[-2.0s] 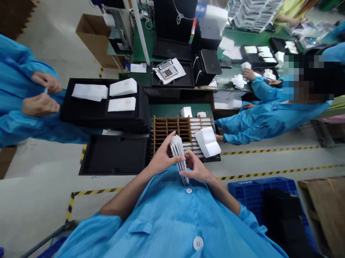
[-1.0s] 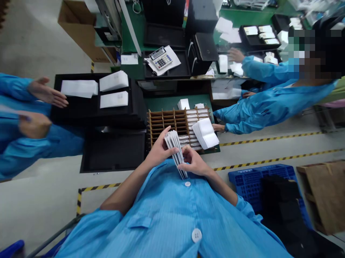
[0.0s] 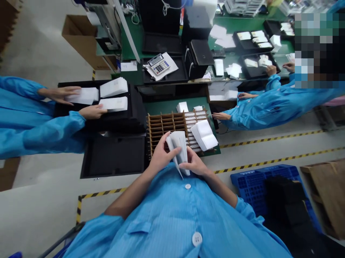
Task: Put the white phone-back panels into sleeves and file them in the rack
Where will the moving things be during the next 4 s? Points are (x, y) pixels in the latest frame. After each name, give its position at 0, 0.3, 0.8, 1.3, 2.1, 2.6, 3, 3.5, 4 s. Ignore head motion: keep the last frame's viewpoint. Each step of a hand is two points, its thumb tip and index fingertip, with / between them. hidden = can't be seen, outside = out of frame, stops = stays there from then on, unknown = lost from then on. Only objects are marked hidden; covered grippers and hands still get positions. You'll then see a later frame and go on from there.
stack of white sleeved panels: (180, 151) (183, 149) (190, 144) (181, 148) (192, 151) (195, 154) (193, 156) (195, 165) (188, 136)
single white sleeved panel: (174, 155) (169, 155) (161, 145) stops
left hand: (180, 148)/(171, 132) (172, 142)/(167, 129) (169, 139)/(157, 130) (193, 156)/(191, 146) (191, 172)/(191, 143) (191, 176)/(185, 143) (188, 167)/(192, 155) (187, 166)/(190, 159) (180, 141)/(182, 139)
right hand: (178, 167)/(179, 152) (184, 158)/(182, 147) (192, 151)/(192, 145) (192, 153)/(194, 137) (183, 154)/(190, 131) (202, 155)/(195, 133) (193, 166)/(193, 148) (195, 166)/(192, 160) (191, 141)/(188, 137)

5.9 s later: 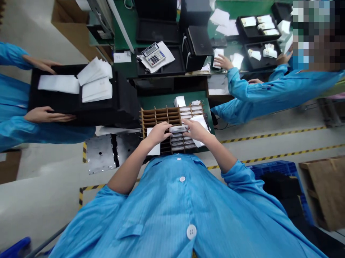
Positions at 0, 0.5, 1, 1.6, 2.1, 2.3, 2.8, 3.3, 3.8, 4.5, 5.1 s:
stack of white sleeved panels: (97, 90) (97, 90) (97, 90) (97, 90) (97, 90) (97, 90) (97, 90) (97, 90) (87, 91) (149, 129) (170, 140)
left hand: (171, 134)/(173, 128) (168, 133)/(169, 126) (169, 135)/(170, 128) (172, 129)/(173, 130) (187, 126)/(187, 126) (188, 126)/(188, 128) (171, 130)/(171, 130) (151, 140)/(144, 132) (97, 98)/(99, 92) (158, 148)/(160, 138) (173, 156)/(169, 147)
right hand: (185, 133)/(181, 121) (185, 134)/(186, 125) (183, 133)/(183, 131) (181, 129)/(178, 129) (203, 125)/(204, 125) (206, 119)/(207, 120) (179, 131)/(177, 132) (172, 143)/(169, 141) (170, 151)/(166, 149) unknown

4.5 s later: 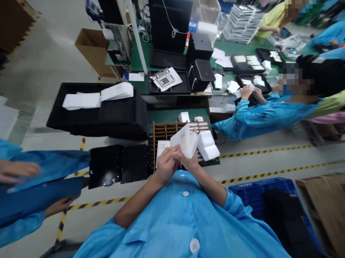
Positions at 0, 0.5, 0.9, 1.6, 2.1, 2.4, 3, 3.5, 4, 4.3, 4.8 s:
single white sleeved panel: (163, 150) (163, 150) (163, 150) (176, 152) hidden hidden hidden hidden hidden hidden hidden
stack of white sleeved panels: (185, 141) (198, 151) (200, 157) (199, 156) (196, 159) (196, 160) (200, 158) (196, 159) (190, 172) (187, 178) (197, 150)
left hand: (180, 159)/(183, 150) (193, 167)/(190, 158) (191, 172)/(187, 159) (181, 157)/(174, 141) (197, 173)/(192, 149) (199, 179)/(194, 152) (199, 179)/(203, 156) (196, 183)/(197, 157) (180, 197)/(192, 186) (172, 198)/(184, 191) (186, 155)/(189, 155)

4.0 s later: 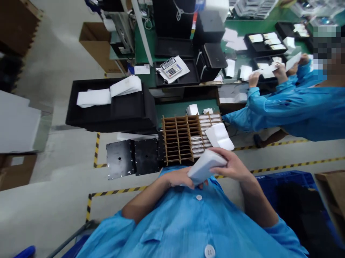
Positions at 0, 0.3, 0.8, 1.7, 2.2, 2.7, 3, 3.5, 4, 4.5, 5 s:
stack of white sleeved panels: (206, 166) (204, 173) (210, 144) (206, 154) (204, 136) (200, 129) (196, 130) (194, 130) (195, 132) stops
left hand: (196, 191)/(207, 180) (187, 191)/(199, 185) (199, 149)/(202, 149) (201, 152)/(201, 147) (193, 139)/(195, 140) (193, 133)/(193, 135) (192, 135)/(192, 135) (194, 132)/(195, 131) (193, 131)/(193, 133) (191, 133)/(190, 135) (191, 130)/(190, 131)
right hand: (209, 170)/(207, 151) (207, 179)/(203, 167) (216, 148)/(212, 145) (222, 157)/(224, 151) (211, 138)/(208, 134) (207, 130)/(204, 127) (205, 129)/(202, 128) (199, 130)/(197, 129) (200, 132)/(200, 132) (200, 132)/(199, 134) (199, 134)/(197, 134)

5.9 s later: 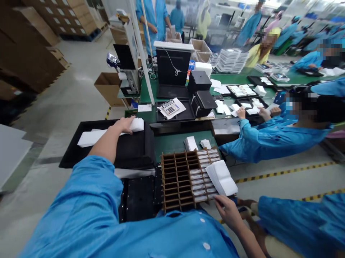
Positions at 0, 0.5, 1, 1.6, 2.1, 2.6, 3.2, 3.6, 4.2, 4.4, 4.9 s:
thick stack of white sleeved panels: (134, 125) (131, 127) (127, 135) (206, 194) (224, 202) (231, 201) (230, 199) (222, 197) (192, 192) (210, 196) (218, 200)
left hand: (132, 135)/(134, 118) (129, 135)/(132, 123) (129, 136)/(126, 126) (208, 189)/(203, 168) (233, 214)/(212, 177) (240, 212)/(220, 180) (236, 206)/(221, 181) (223, 205)/(215, 188) (200, 207)/(196, 187) (217, 218)/(209, 185) (219, 226)/(217, 196)
right hand: (215, 200)/(211, 198) (203, 192)/(200, 191) (199, 189)/(195, 187) (196, 184)/(199, 159) (218, 189)/(210, 172) (221, 189)/(215, 169) (223, 189)/(216, 167) (220, 183)/(214, 169) (211, 190)/(210, 178) (217, 195)/(215, 173) (210, 202)/(210, 175)

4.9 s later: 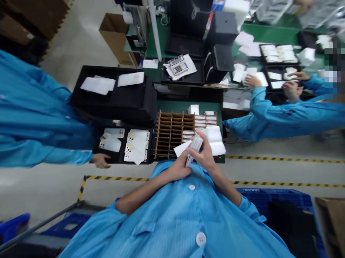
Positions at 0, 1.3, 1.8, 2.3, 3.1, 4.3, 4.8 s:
thick stack of white sleeved panels: (194, 150) (198, 147) (200, 152) (201, 148) (196, 153) (189, 123) (187, 126)
left hand: (190, 170)/(196, 150) (194, 158)/(199, 156) (185, 158)/(199, 148) (189, 159)/(197, 144) (187, 164)/(191, 165) (184, 128)/(185, 128) (182, 128)/(184, 129)
right hand: (186, 151)/(194, 132) (201, 154)/(206, 131) (207, 158)/(210, 136) (201, 150)/(209, 130) (199, 160)/(198, 151) (193, 126)/(192, 123) (193, 128)/(191, 127)

